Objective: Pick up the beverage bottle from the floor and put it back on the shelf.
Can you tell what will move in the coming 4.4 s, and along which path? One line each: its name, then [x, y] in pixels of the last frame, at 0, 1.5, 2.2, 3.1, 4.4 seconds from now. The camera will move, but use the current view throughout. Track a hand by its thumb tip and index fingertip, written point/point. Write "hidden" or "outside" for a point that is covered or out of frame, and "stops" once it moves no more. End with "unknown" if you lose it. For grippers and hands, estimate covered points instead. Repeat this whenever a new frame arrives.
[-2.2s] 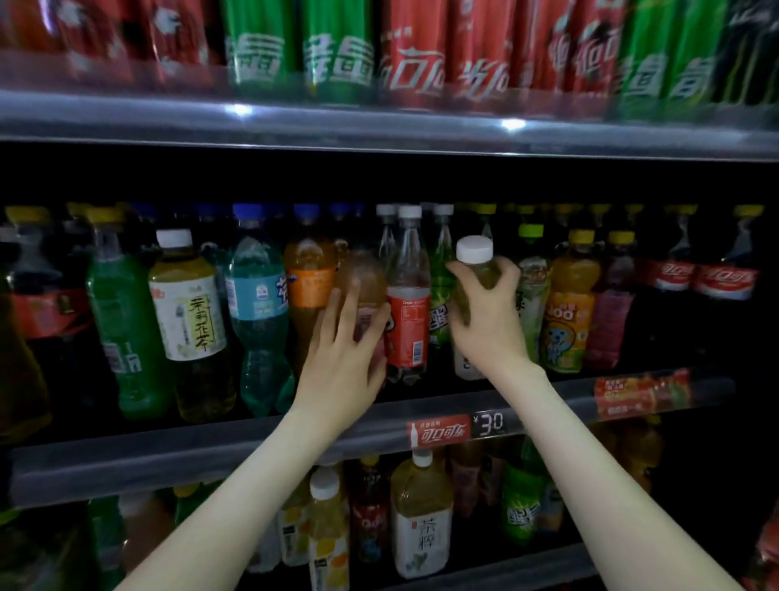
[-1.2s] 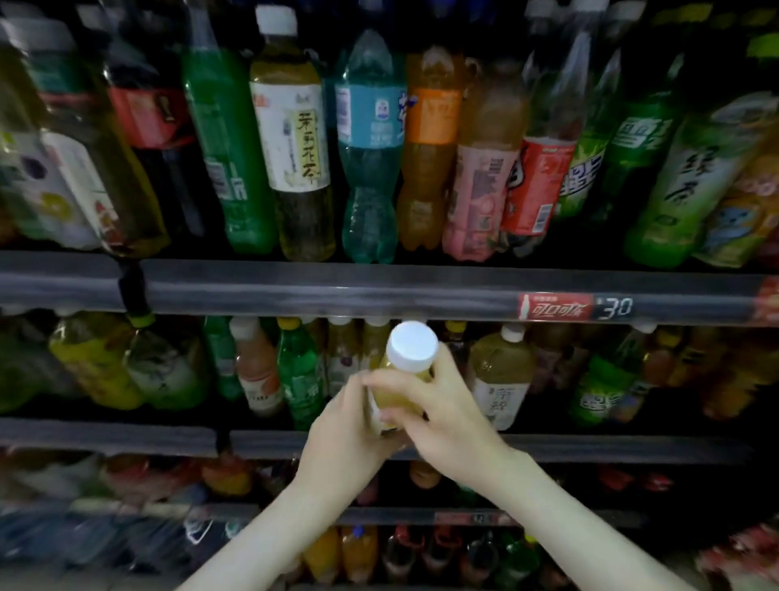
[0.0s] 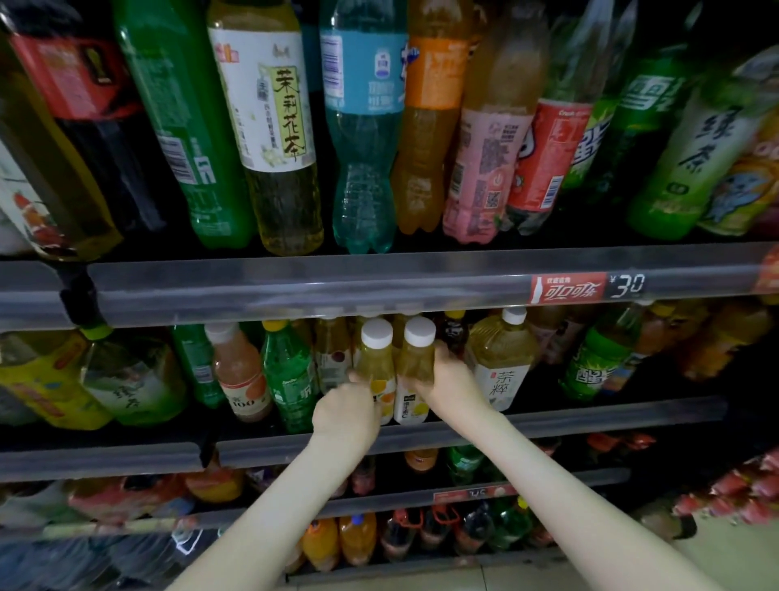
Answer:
green tea bottle with lime cap: [706, 152] outside [406, 449] outside outside
left hand: [369, 393]/[351, 375] [595, 237]/[616, 150] [445, 499]/[395, 424] outside outside
right hand: [401, 375]/[427, 350] [717, 159]/outside [397, 486]/[413, 360] outside unknown

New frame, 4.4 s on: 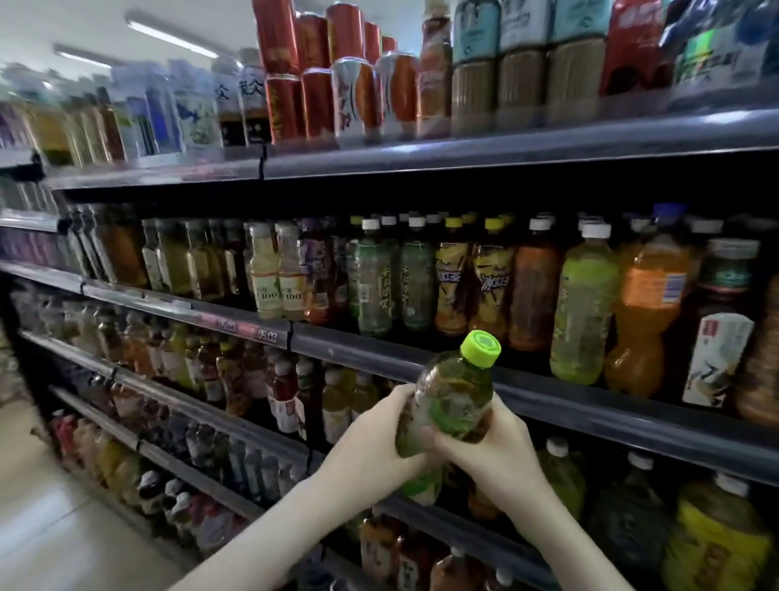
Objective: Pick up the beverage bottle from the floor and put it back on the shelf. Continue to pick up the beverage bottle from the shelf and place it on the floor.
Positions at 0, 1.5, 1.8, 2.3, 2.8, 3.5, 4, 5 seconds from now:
green tea bottle with lime cap: [446, 414] [341, 270] [339, 280] stops
pale green drink bottle with white cap: [584, 307] [584, 307] [584, 307] [584, 307] [586, 308] [522, 310] [476, 396] outside
orange soda bottle with blue cap: [648, 302] [648, 302] [648, 302] [648, 302] [648, 302] [590, 295] [542, 393] outside
left hand: [449, 447]/[439, 391] [350, 301]/[328, 269] [390, 312]/[389, 279] [610, 331]/[564, 277] [615, 304]/[580, 234] [545, 315]/[482, 260] [500, 423]/[451, 352] outside
right hand: [415, 436]/[437, 389] [359, 294]/[385, 272] [398, 296]/[415, 280] [757, 430]/[774, 395] [711, 378]/[758, 305] [558, 301]/[607, 244] [503, 412]/[544, 341] outside

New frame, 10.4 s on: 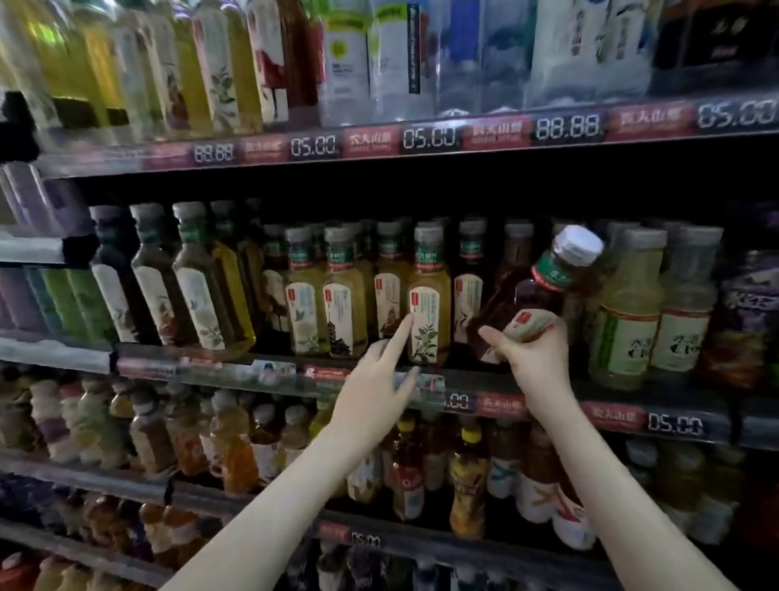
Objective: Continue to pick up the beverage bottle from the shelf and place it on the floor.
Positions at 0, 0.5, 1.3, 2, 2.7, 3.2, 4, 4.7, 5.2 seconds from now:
dark tea bottle with green neck band: [531, 302] [461, 295] hidden hidden hidden [511, 320] hidden hidden hidden
left hand: [420, 363]/[410, 307] [435, 331]/[410, 273] outside outside outside outside unknown
right hand: [478, 330]/[507, 325] [441, 349]/[484, 314] outside outside outside outside unknown

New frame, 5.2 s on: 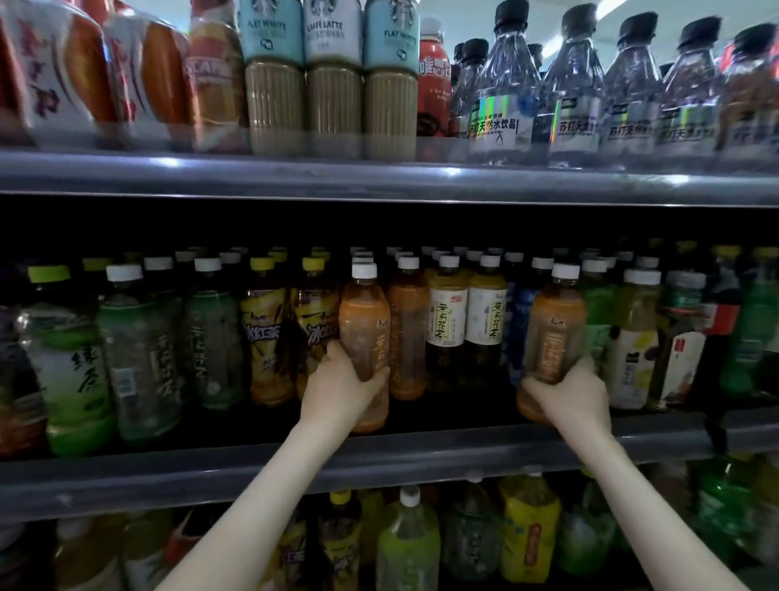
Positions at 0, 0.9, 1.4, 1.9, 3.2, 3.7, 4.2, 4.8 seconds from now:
amber tea bottle with white cap: [554, 344] [419, 321] [419, 345] [419, 345] [419, 345] hidden hidden hidden
yellow passion fruit drink bottle with white cap: [633, 341] [633, 341] [633, 341] [641, 341] outside outside outside outside
green Sprite bottle with yellow cap: hidden [721, 505] [721, 505] [721, 505] [721, 505] [721, 505] [721, 505] [766, 530]
left hand: [388, 363]/[340, 342] [461, 358]/[446, 303] [490, 372]/[492, 316] [559, 396]/[557, 339] outside outside [766, 520]/[707, 464] outside
right hand: [522, 376]/[564, 367] [531, 330]/[560, 286] [578, 332]/[604, 275] [621, 334]/[620, 282] outside outside outside outside

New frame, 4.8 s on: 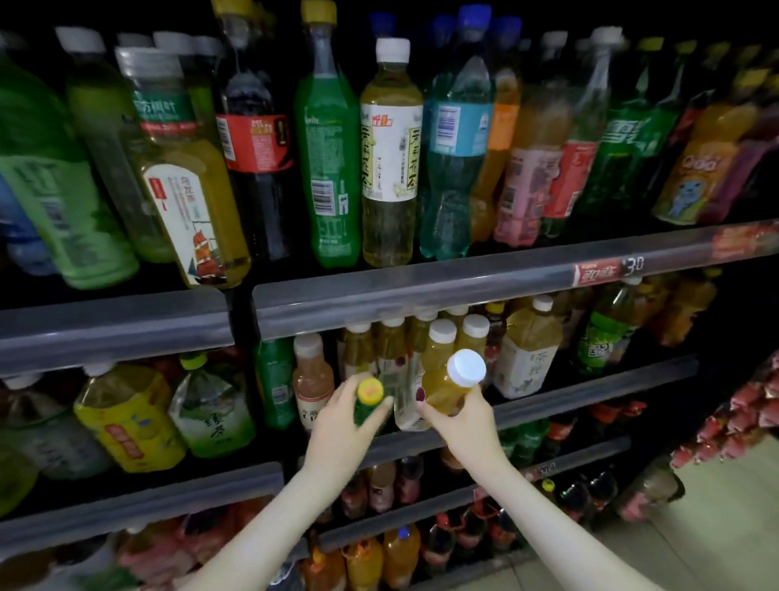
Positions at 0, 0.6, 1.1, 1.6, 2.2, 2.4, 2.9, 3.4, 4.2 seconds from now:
yellow passion fruit drink bottle with white cap: [441, 390] [395, 377] [412, 361] [412, 361] hidden hidden hidden hidden hidden
green Sprite bottle with yellow cap: [369, 406] [323, 426] [381, 402] [630, 252] [736, 136] [698, 135] [666, 135] [684, 136] [644, 131]
Qoo orange juice bottle: [706, 152] [706, 152] [706, 152] [706, 152] [706, 152] [706, 152] [699, 161] [770, 155] [774, 178]
left hand: [392, 399]/[377, 380] [312, 381]/[307, 380] [387, 346]/[383, 343] [565, 212]/[573, 167] [633, 181]/[658, 117] [678, 180]/[696, 102] [685, 176]/[657, 98] [683, 184]/[672, 106] [636, 210]/[630, 191]
right hand: [417, 404]/[434, 384] [381, 384]/[403, 358] [360, 429]/[364, 362] [581, 264]/[613, 231] [699, 144]/[753, 111] [671, 144]/[699, 119] [695, 138]/[772, 76] [775, 134]/outside outside

